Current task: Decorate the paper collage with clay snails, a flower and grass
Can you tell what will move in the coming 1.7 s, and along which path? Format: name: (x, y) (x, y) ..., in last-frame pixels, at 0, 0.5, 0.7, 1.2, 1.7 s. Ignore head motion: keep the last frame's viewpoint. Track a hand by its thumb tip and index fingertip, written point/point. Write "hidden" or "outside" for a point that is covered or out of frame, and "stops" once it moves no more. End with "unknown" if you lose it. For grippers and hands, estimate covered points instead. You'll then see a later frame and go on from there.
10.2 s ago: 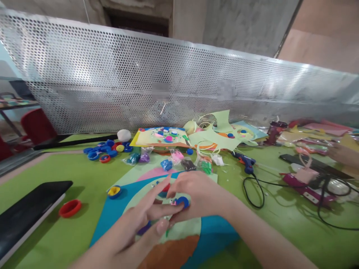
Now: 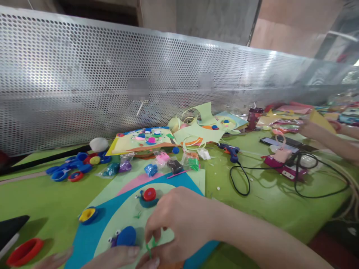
small green clay strip: (149, 250) (138, 245) (130, 254) (136, 240) (138, 237)
right hand: (151, 263)/(148, 244) (142, 267)/(141, 252) outside/(142, 259) (140, 254)/(147, 258) (139, 252)/(145, 261)

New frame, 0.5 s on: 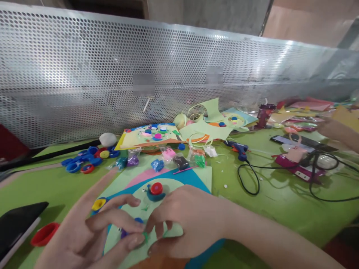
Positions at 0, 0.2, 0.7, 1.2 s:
small green clay strip: (146, 236) (140, 244) (145, 231) (147, 228)
right hand: (151, 257)/(150, 243) (144, 266)/(151, 249) (150, 245)/(155, 249) (149, 243)/(154, 251)

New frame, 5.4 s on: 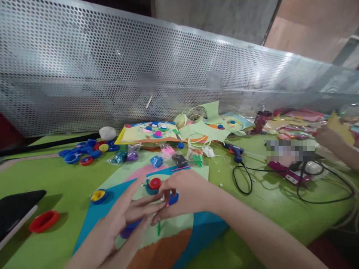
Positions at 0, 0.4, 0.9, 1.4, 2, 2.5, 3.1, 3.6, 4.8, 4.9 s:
left hand: (151, 213)/(161, 205) (154, 215)/(156, 217) (146, 195)/(132, 166) unknown
right hand: (151, 224)/(164, 204) (153, 229)/(161, 209) (142, 242)/(145, 220) (142, 230)/(146, 230) (144, 226)/(149, 223) (158, 184)/(154, 193) (159, 188)/(154, 190) (158, 192)/(155, 194) (157, 208)/(140, 198) (157, 209)/(139, 197)

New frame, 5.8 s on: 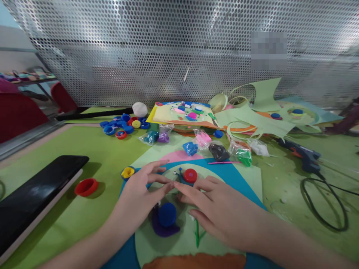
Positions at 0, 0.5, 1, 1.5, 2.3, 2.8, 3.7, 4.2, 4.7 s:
left hand: (172, 179)/(170, 161) (170, 179)/(169, 162) (168, 179)/(167, 162) (167, 180)/(167, 164) (163, 180)/(165, 167) (158, 186)/(162, 165) (156, 197)/(168, 164) (155, 193)/(164, 157) (153, 197)/(172, 160)
right hand: (191, 210)/(173, 184) (190, 211)/(173, 187) (192, 209)/(176, 184) (190, 210)/(174, 183) (185, 213)/(172, 181) (186, 212)/(172, 179) (184, 212)/(168, 179) (181, 214)/(168, 178) (186, 209)/(171, 175)

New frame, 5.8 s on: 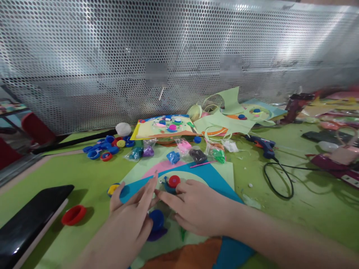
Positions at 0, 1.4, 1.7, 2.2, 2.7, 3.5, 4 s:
left hand: (143, 209)/(159, 176) (138, 203)/(150, 172) (138, 202)/(149, 171) (140, 203)/(146, 170) (141, 201)/(144, 168) (139, 203)/(137, 171) (139, 202)/(138, 170)
right hand: (173, 215)/(158, 192) (167, 222)/(153, 187) (165, 221)/(154, 186) (164, 222)/(154, 186) (163, 224)/(153, 185) (166, 217)/(148, 186) (167, 216)/(148, 184)

